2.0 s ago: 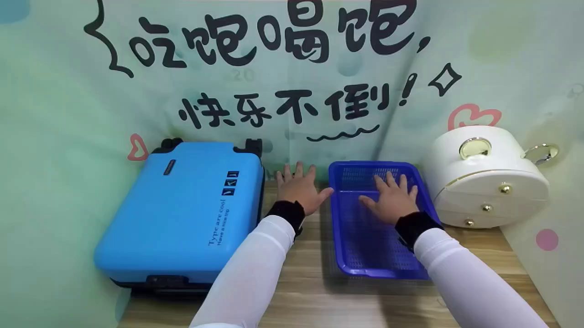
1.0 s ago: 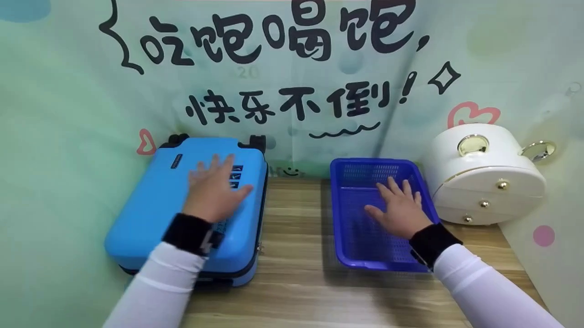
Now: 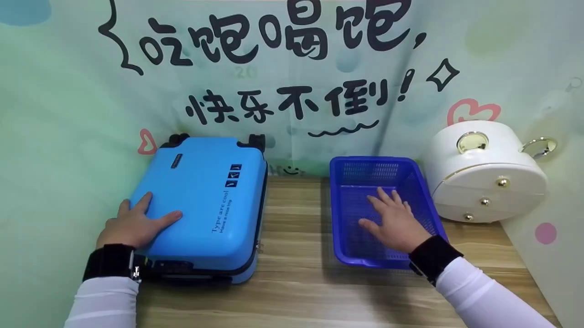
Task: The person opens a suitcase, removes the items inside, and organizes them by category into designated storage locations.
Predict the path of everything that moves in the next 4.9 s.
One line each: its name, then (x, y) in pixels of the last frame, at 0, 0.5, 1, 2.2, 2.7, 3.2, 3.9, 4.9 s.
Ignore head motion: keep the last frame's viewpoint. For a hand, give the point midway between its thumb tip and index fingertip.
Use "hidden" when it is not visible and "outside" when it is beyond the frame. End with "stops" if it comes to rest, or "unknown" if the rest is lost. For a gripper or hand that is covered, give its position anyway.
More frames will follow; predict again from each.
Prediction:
blue hard-shell suitcase: (194, 207) (201, 209) (214, 215) (219, 216) (224, 217) stops
left hand: (161, 197) (169, 202) (186, 215) (193, 236) (200, 239) (206, 241) stops
right hand: (362, 203) (330, 210) (285, 229) (292, 224) (295, 226) (299, 221) (307, 224) (306, 229)

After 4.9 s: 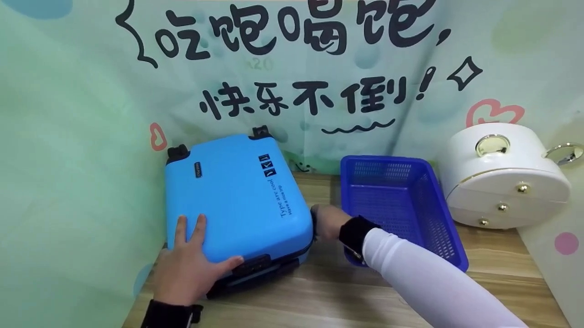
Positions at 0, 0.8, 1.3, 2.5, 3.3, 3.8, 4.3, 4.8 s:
blue hard-shell suitcase: (238, 209) (240, 210) (244, 209) (252, 205) (254, 207) (256, 211) stops
left hand: (219, 228) (223, 228) (229, 229) (260, 238) (252, 239) (248, 241) (252, 239) (255, 236)
right hand: (315, 224) (324, 218) (330, 230) (341, 200) (346, 210) (346, 218) (342, 222) (337, 229)

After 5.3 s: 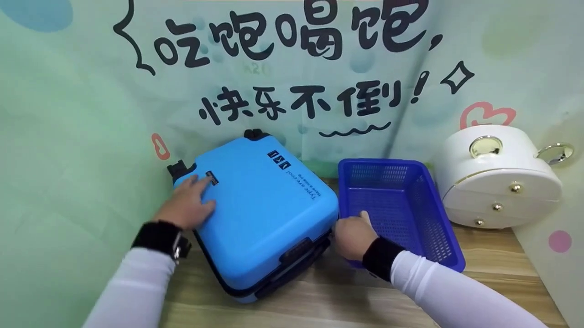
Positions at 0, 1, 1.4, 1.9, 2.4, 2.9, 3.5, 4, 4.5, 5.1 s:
blue hard-shell suitcase: (255, 211) (249, 207) (249, 206) (248, 206) (247, 207) (247, 207) (242, 201) stops
left hand: (214, 182) (193, 174) (191, 189) (192, 196) (192, 202) (197, 206) (198, 209) (204, 212) (208, 215) (216, 219)
right hand: (337, 233) (327, 213) (327, 216) (324, 212) (325, 214) (329, 210) (323, 217) (327, 214) (332, 213) (332, 216)

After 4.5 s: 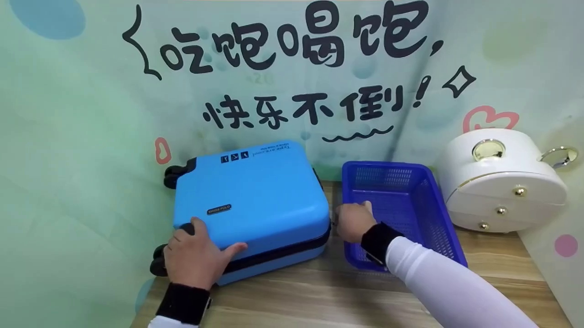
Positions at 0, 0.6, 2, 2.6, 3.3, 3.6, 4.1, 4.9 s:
blue hard-shell suitcase: (249, 210) (251, 211) (252, 215) (253, 216) (253, 215) (255, 215) (257, 221) (254, 220)
left hand: (216, 226) (225, 230) (179, 195) (185, 203) (184, 206) (185, 212) (200, 224) (206, 227)
right hand: (339, 219) (340, 222) (332, 221) (328, 221) (322, 221) (320, 219) (327, 212) (323, 218)

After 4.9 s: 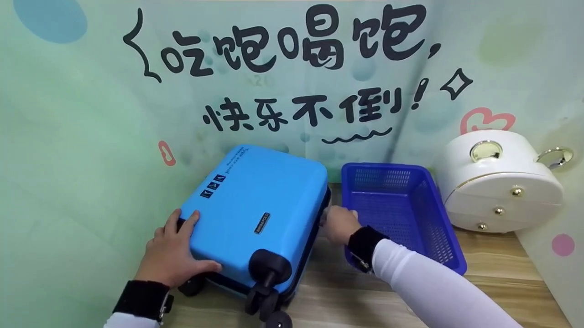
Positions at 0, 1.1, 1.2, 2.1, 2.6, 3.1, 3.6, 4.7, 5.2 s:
left hand: (207, 229) (224, 234) (225, 234) (225, 230) (224, 230) (221, 231) (225, 236) (228, 235) (214, 239)
right hand: (323, 219) (325, 228) (327, 230) (336, 238) (336, 241) (335, 240) (339, 233) (339, 242) (341, 232)

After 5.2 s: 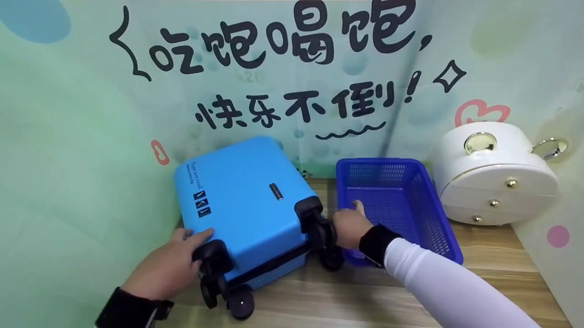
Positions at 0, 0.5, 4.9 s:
left hand: (206, 237) (236, 256) (270, 216)
right hand: (335, 228) (336, 224) (317, 220)

